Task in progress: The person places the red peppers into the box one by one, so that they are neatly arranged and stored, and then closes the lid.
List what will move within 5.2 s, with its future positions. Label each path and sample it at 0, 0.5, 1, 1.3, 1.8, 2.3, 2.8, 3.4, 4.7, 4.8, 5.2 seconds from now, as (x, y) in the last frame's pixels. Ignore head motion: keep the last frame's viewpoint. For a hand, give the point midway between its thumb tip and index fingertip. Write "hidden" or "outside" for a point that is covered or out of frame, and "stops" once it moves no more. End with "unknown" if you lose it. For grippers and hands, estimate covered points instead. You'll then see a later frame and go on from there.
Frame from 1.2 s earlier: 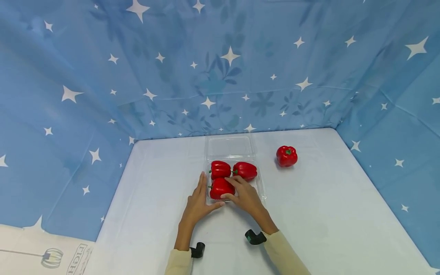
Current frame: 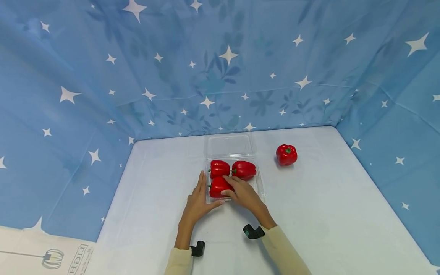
right hand: (226, 185) (227, 184) (227, 183) (227, 182) (228, 183) (226, 186) (227, 186) (230, 188) (273, 161) (279, 159) (288, 156)

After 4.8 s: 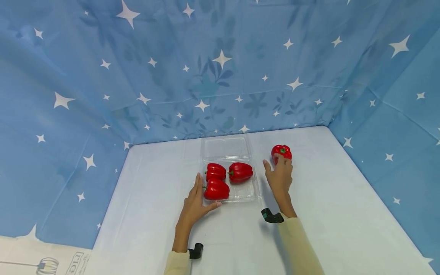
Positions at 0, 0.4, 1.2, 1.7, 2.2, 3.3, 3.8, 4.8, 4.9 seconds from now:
red bell pepper: (281, 154) (280, 153) (280, 154) (279, 153) (270, 157) (245, 182) (244, 185) stops
right hand: (273, 159) (283, 156) (284, 154) (286, 154) (278, 154) (247, 183) stops

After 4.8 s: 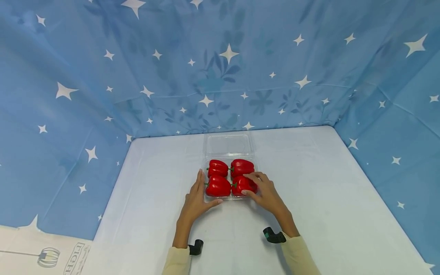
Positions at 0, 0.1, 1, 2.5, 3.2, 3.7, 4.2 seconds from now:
clear plastic hinged box lid: (228, 143) (228, 143) (228, 143) (229, 139) (231, 174) stops
right hand: (247, 185) (247, 184) (265, 150) (261, 149) (265, 163) (264, 164) (267, 170)

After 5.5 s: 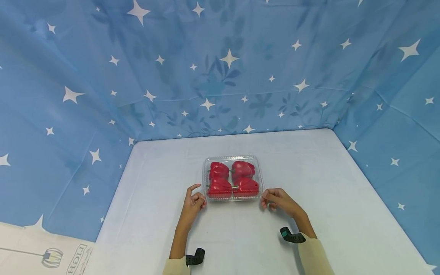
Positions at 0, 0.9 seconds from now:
left hand: (205, 192) (209, 200)

